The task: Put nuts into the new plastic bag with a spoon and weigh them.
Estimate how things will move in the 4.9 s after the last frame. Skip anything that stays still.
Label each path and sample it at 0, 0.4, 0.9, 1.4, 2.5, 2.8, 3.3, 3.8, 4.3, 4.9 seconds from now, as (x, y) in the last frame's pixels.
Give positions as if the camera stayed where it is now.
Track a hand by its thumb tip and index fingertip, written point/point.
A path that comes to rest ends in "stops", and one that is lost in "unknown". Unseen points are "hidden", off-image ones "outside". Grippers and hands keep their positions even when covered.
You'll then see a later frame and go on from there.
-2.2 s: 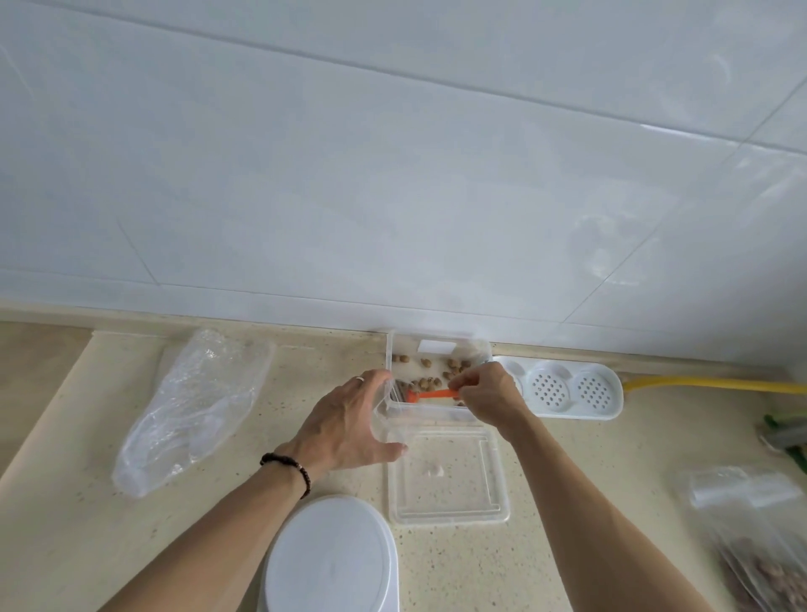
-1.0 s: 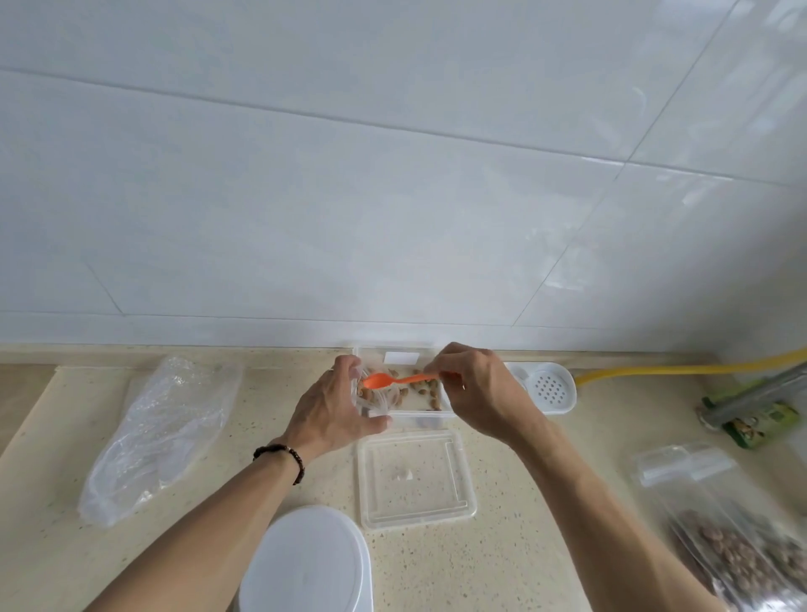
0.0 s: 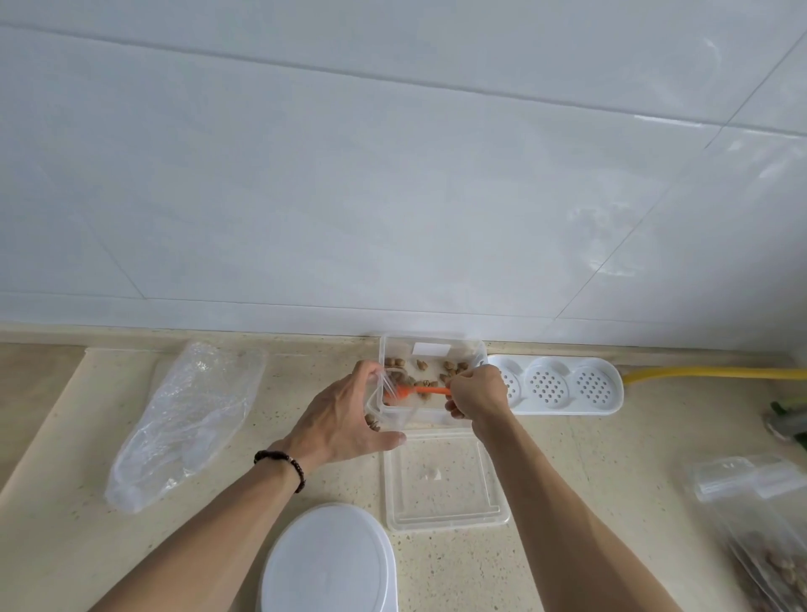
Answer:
orange plastic spoon: (432, 390) (436, 371) (445, 357) (434, 363) (450, 376) (441, 370) (430, 376) (436, 389) (455, 362) (445, 348)
clear zip bag with a few nuts: (382, 403) (383, 397) (380, 389) (392, 378) (381, 390) (381, 388) (374, 392) (381, 389) (362, 385) (393, 381)
left hand: (409, 439)/(385, 371) (409, 432)/(383, 367) (409, 412)/(373, 350) (412, 398)/(375, 335) (404, 422)/(371, 353) (405, 420)/(372, 350) (401, 425)/(370, 353) (402, 425)/(372, 350) (392, 414)/(358, 342) (419, 406)/(381, 335)
right hand: (461, 389)/(448, 390) (462, 381)/(447, 372) (478, 377)/(462, 364) (474, 355)/(447, 357) (488, 384)/(469, 370) (471, 375)/(453, 369) (460, 373)/(441, 372) (473, 387)/(453, 387) (500, 369)/(483, 364) (493, 344)/(468, 346)

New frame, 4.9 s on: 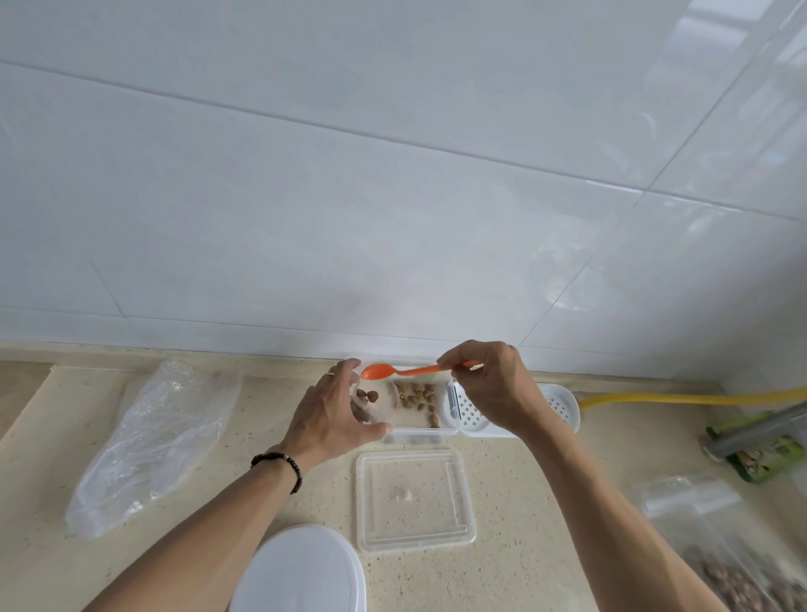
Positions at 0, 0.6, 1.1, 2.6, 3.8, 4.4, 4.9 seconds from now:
orange plastic spoon: (419, 370) (424, 394) (448, 406) (435, 374) outside outside outside
clear zip bag with a few nuts: (369, 401) (359, 417) (358, 417) (359, 409) (499, 603) outside (433, 609)
left hand: (393, 425)/(359, 358) (382, 445)/(357, 377) (381, 446)/(357, 382) (386, 433)/(356, 375) outside/(498, 496) outside/(468, 570) outside/(419, 577)
right hand: (462, 367)/(440, 368) (458, 399)/(436, 399) (480, 398)/(461, 404) (477, 390)/(461, 384) outside outside (494, 598)/outside

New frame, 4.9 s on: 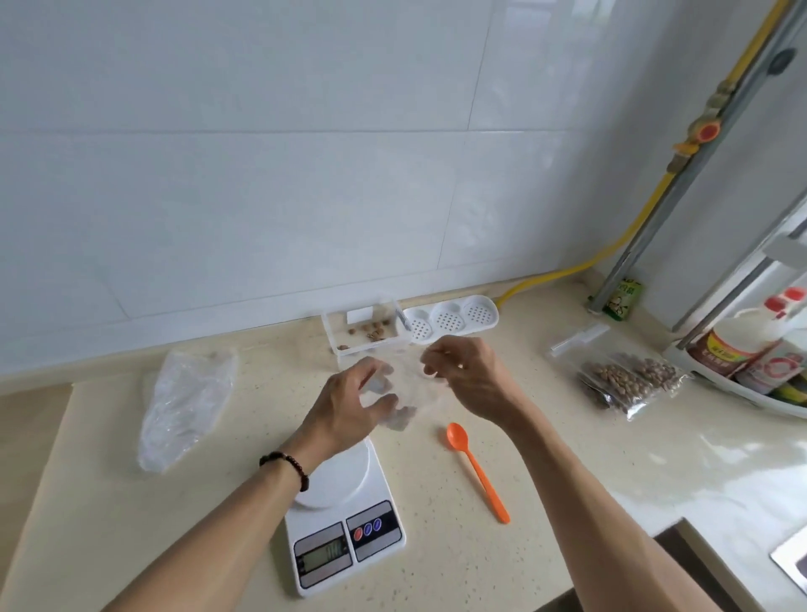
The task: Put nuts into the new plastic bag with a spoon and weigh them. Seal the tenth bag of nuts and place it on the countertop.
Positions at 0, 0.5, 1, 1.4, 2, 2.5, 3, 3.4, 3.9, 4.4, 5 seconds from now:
clear zip bag with a few nuts: (403, 389) (334, 443) (345, 445) (336, 445) (336, 445) (336, 445) (354, 425) (365, 376) (418, 316) (465, 326) (477, 330)
left hand: (396, 395)/(390, 373) (307, 423)/(316, 420) (307, 432)/(308, 406) (295, 539)/(270, 485) (295, 598)/(259, 530) (331, 457)/(310, 418) (358, 386)/(347, 366) (362, 313)/(366, 323) (423, 268)/(426, 279) (454, 263)/(458, 279) (471, 268)/(476, 277)
right hand: (429, 356)/(424, 366) (388, 412)/(386, 416) (408, 410)/(422, 398) (361, 469)/(370, 417) (368, 506)/(373, 447) (400, 436)/(417, 410) (391, 402)/(392, 391) (393, 325)/(394, 334) (450, 270)/(452, 281) (484, 266)/(492, 275) (500, 264)/(504, 282)

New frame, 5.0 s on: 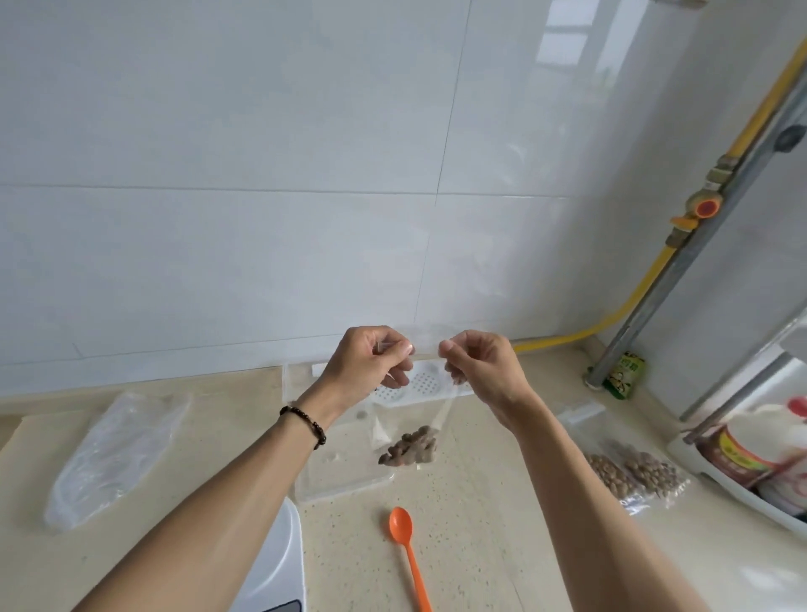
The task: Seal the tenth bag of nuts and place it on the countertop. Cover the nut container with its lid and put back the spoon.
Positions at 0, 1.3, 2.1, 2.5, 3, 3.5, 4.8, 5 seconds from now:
clear zip bag with a few nuts: (416, 410) (575, 462) (586, 458) stops
clear rectangular container lid: (343, 459) (343, 459) (343, 459) (343, 459) (344, 458) (355, 429) (325, 377) (325, 378)
left hand: (405, 344)/(410, 354) (549, 412)/(550, 415) (492, 434)/(480, 407) (372, 468)/(339, 426) (349, 496)/(313, 447) (345, 468)/(323, 416) (328, 403)/(325, 369) (328, 401)/(329, 371)
right hand: (439, 342)/(444, 362) (639, 463)/(625, 452) (548, 423)/(544, 409) (406, 440)/(403, 410) (362, 488)/(367, 432) (382, 470)/(384, 421) (364, 374)/(377, 366) (358, 380)/(364, 388)

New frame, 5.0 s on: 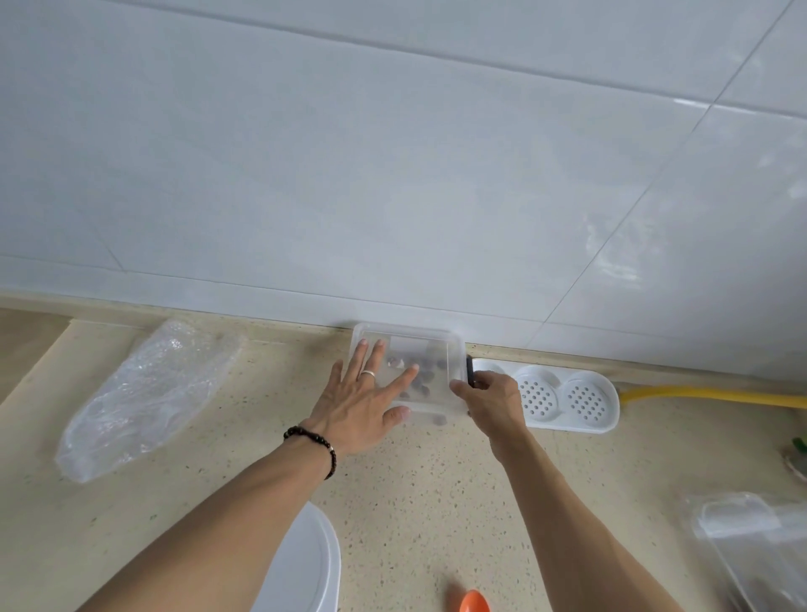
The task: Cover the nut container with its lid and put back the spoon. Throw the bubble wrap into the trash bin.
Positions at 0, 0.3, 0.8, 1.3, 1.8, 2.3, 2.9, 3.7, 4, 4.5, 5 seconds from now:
orange plastic spoon: (474, 603) (474, 603) (474, 603) (474, 603) (476, 562) (513, 456) (552, 412) (549, 401) (560, 400) stops
left hand: (405, 403)/(414, 359) (407, 404)/(414, 360) (412, 422)/(417, 368) outside/(429, 586) outside (481, 531)/(476, 522) (554, 430)/(551, 431) (539, 418)/(535, 398) (523, 437)/(500, 406) (204, 470)/(199, 421) (121, 451)/(123, 407)
right hand: (452, 383)/(458, 395) (459, 380)/(467, 397) (474, 429)/(483, 415) outside outside (550, 503)/(542, 518) (595, 420)/(589, 404) (589, 404)/(584, 397) (555, 429)/(566, 398) (271, 443)/(281, 392) (180, 413)/(151, 369)

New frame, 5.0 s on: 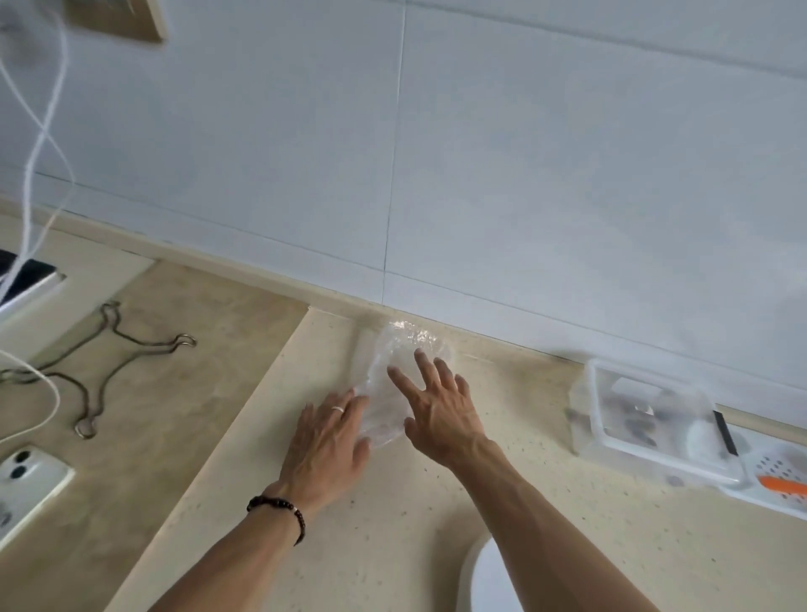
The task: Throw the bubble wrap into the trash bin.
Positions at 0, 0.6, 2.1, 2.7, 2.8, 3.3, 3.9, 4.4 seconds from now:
bubble wrap: (396, 376) (378, 417) hidden hidden hidden hidden hidden hidden
left hand: (366, 439)/(368, 396) (355, 482)/(381, 393) unknown
right hand: (413, 413)/(393, 365) (446, 442)/(410, 443) unknown

